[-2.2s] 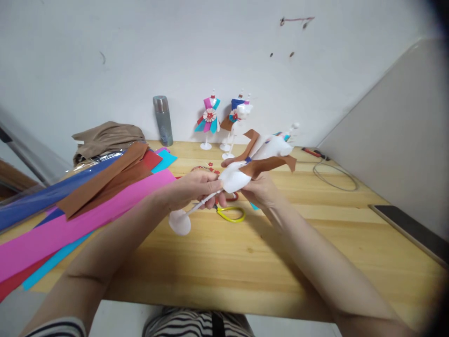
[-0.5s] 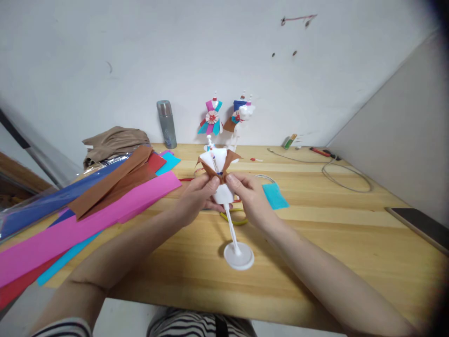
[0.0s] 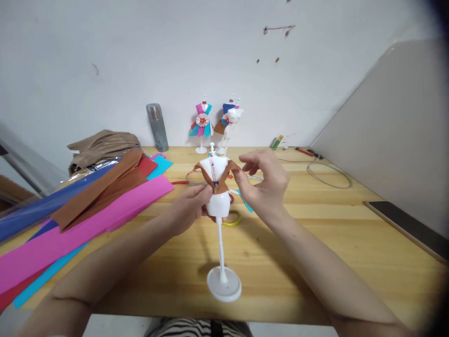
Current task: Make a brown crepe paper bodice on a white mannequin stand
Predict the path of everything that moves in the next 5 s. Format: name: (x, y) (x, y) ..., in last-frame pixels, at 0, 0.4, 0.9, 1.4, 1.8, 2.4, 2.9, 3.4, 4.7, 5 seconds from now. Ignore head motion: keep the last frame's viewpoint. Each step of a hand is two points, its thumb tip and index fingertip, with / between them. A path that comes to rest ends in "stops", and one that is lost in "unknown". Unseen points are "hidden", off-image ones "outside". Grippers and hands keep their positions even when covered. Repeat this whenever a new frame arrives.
white mannequin stand: (218, 204) (223, 209) (222, 212) (214, 203) (209, 199) (208, 200) (209, 200) (208, 202) (214, 213) (215, 217)
brown crepe paper bodice: (219, 179) (223, 184) (223, 188) (212, 178) (208, 176) (207, 178) (208, 177) (208, 174) (218, 186) (218, 189)
left hand: (217, 185)/(227, 200) (224, 192)/(228, 211) (228, 195)/(228, 210) (216, 184)/(223, 199) (214, 181)/(217, 196) (207, 185)/(212, 193) (209, 182)/(213, 195) (208, 183)/(215, 189) (220, 200)/(224, 207) (220, 202)/(223, 210)
right hand: (237, 166)/(237, 165) (240, 168)/(235, 172) (241, 168)/(233, 173) (234, 172)/(229, 177) (217, 190)/(209, 185) (212, 189)/(210, 189) (215, 190)/(206, 188) (213, 194)/(204, 191) (236, 172)/(230, 179) (235, 173)/(228, 181)

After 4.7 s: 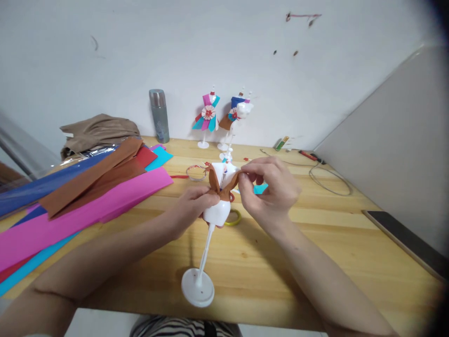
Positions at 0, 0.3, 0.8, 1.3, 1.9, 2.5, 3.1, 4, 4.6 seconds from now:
white mannequin stand: (217, 213) (218, 216) (215, 212) (208, 215) (206, 219) (206, 217) (210, 212) (217, 208) (218, 205)
brown crepe paper bodice: (224, 184) (224, 187) (222, 181) (217, 184) (220, 189) (224, 190) (224, 185) (229, 182) (238, 177)
left hand: (225, 200)/(227, 206) (225, 202)/(226, 210) (218, 196)/(228, 207) (208, 197)/(223, 213) (209, 199)/(223, 219) (212, 197)/(226, 217) (213, 192)/(227, 207) (214, 186)/(232, 201) (214, 183)/(233, 198)
right hand: (246, 171)/(239, 177) (245, 171)/(237, 179) (239, 176)/(235, 170) (239, 176)/(233, 175) (240, 179)/(237, 186) (240, 187)/(250, 196) (240, 184)/(246, 174) (254, 167)/(251, 177) (259, 163)/(258, 172)

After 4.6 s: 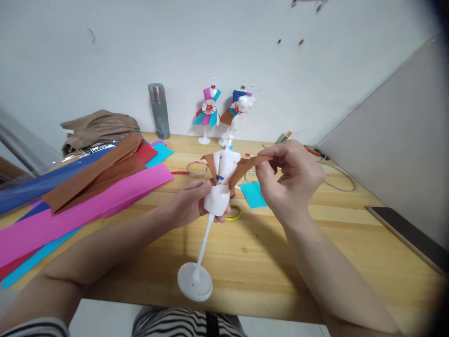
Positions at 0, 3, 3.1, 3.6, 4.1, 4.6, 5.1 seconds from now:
white mannequin stand: (217, 200) hidden hidden (212, 189) (213, 192) (206, 200) (203, 199)
brown crepe paper bodice: (237, 171) (228, 165) (228, 165) (227, 165) (227, 167) (230, 179) (226, 189)
right hand: (259, 158)/(258, 166) (220, 186)/(227, 196) (219, 188)/(228, 199) (220, 186)/(222, 193) (227, 178)/(227, 191) (231, 181)/(229, 151) (231, 191)/(224, 194)

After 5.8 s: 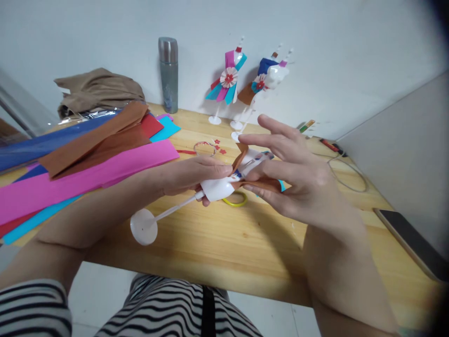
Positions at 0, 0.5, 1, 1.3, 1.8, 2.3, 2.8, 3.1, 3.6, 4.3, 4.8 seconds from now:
brown crepe paper bodice: (248, 179) (244, 175) (246, 176) (256, 172) (245, 157) (244, 157) (249, 164) (250, 162) (247, 166) (246, 165) (245, 156)
left hand: (243, 172)/(229, 192) (247, 171)/(224, 191) (238, 173)/(230, 189) (239, 166)/(235, 189) (237, 164)/(242, 186) (237, 165)/(244, 186) (237, 165)/(245, 181) (239, 167)/(247, 181) (243, 163)/(238, 187) (249, 182)/(238, 188) (245, 173)/(240, 182)
right hand: (241, 182)/(243, 185) (244, 178)/(249, 183) (243, 178)/(246, 184) (249, 178)/(252, 173) (261, 161)/(262, 138) (269, 153)/(273, 152) (282, 152)/(282, 157) (283, 150)/(278, 157) (271, 151)/(264, 161) (266, 153)/(256, 159) (264, 155)/(262, 140)

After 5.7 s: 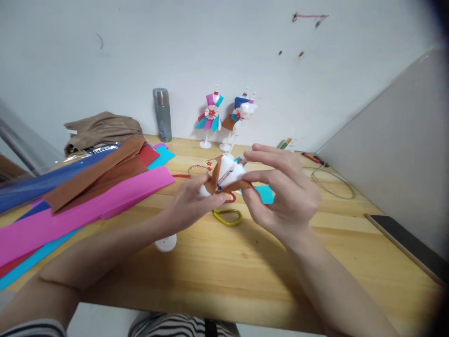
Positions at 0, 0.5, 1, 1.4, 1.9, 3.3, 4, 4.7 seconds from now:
white mannequin stand: (208, 191) (209, 203) (208, 208) (208, 210) (208, 210) (213, 214) (214, 215) (212, 196)
brown crepe paper bodice: (229, 183) (228, 177) (228, 179) (231, 181) (230, 182) (236, 191) (239, 192) (224, 171)
left hand: (232, 195)/(231, 188) (229, 193)/(231, 192) (229, 194)/(232, 199) (226, 197)/(229, 205) (224, 193)/(233, 200) (237, 204)/(224, 209) (237, 206)/(229, 210) (230, 187)/(221, 190)
right hand: (245, 182)/(240, 183) (251, 178)/(245, 172) (249, 173)/(246, 178) (252, 173)/(251, 185) (251, 173)/(247, 180) (247, 186)/(243, 191) (262, 178)/(248, 183) (241, 188)/(234, 189)

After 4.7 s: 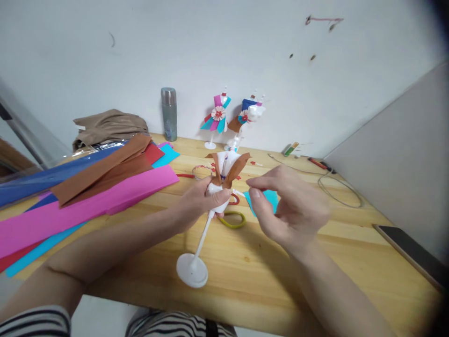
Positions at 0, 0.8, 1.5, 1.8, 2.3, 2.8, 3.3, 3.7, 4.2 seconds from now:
white mannequin stand: (217, 198) (217, 178) (216, 185) (211, 190) (209, 194) (213, 194) (212, 198) stops
brown crepe paper bodice: (231, 172) (216, 153) (211, 155) (207, 161) (205, 164) (210, 163) (209, 166) (214, 165) (215, 166)
right hand: (248, 190)/(241, 191) (212, 195)/(207, 177) (212, 199)/(205, 193) (207, 207)/(202, 203) (207, 213)/(199, 205) (208, 212)/(202, 205) (208, 217)/(202, 212) (211, 216)/(206, 211) (212, 218)/(208, 215)

